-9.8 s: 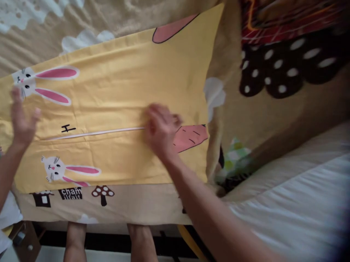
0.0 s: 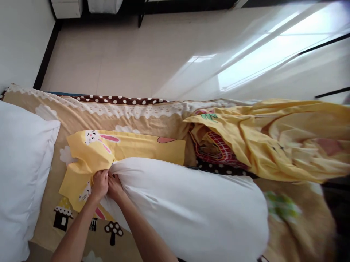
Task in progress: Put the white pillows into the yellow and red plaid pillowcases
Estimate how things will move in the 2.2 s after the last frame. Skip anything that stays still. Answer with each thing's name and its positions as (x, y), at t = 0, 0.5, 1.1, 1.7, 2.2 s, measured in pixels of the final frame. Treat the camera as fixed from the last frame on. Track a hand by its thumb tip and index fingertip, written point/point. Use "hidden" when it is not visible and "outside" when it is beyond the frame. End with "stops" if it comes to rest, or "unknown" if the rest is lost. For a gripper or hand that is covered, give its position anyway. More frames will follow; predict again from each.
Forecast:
yellow bunny-print pillowcase: (112, 153) (106, 151) (113, 156) (124, 158) (123, 159)
white pillow with dark trim: (191, 211) (197, 212) (195, 217) (195, 219) hidden
left hand: (104, 174)/(106, 168) (109, 212)/(109, 210) (100, 199)/(102, 202) (110, 159)/(112, 155) (127, 168)/(131, 165)
right hand: (105, 179)/(99, 172) (106, 174)/(101, 165) (128, 187)/(125, 170) (119, 190)/(114, 179) unknown

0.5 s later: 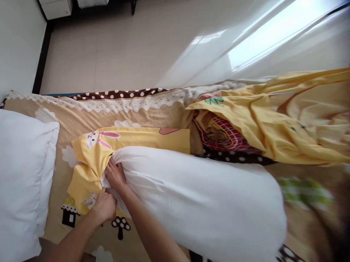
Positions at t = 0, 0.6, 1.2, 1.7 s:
yellow bunny-print pillowcase: (107, 149) (114, 153) (124, 155) (122, 155)
white pillow with dark trim: (202, 204) (201, 209) (202, 211) hidden
left hand: (113, 210)/(114, 207) (104, 197)/(107, 200) (110, 156)/(112, 153) (127, 164)/(131, 161)
right hand: (107, 171)/(102, 163) (130, 183)/(126, 166) (121, 187)/(116, 176) unknown

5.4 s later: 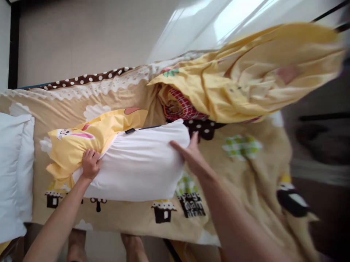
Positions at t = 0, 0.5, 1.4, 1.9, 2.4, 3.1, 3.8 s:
yellow bunny-print pillowcase: (87, 144) (90, 144) (87, 145) (84, 142) (80, 141) (77, 138) (84, 142)
white pillow with dark trim: (139, 164) (131, 199) (135, 177) (133, 174) (124, 180) (123, 180) (131, 173)
left hand: (99, 156)/(98, 162) (122, 141)/(122, 142) (72, 186)/(68, 184) (86, 186)/(87, 188) (76, 177)/(83, 176) (75, 188)/(76, 186) (70, 179)/(68, 178)
right hand: (162, 146)/(160, 135) (145, 185)/(137, 176) (101, 204)/(87, 193) (94, 184)/(88, 176) (87, 184)/(77, 180) (79, 175)/(73, 172) (86, 189)/(79, 176)

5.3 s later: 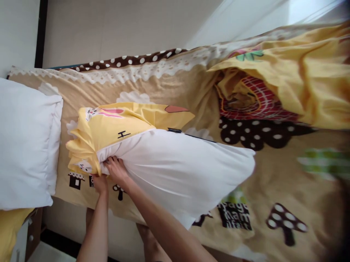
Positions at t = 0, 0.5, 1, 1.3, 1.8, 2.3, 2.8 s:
yellow bunny-print pillowcase: hidden (112, 128) (113, 134) (115, 133) (123, 133) (125, 134) (121, 133)
white pillow with dark trim: (175, 171) (191, 177) (171, 179) (166, 186) (182, 208) (172, 195) (164, 185)
right hand: (108, 167)/(105, 164) (111, 171)/(105, 171) (140, 174)/(132, 169) (170, 154)/(174, 144) (154, 168)/(145, 168) unknown

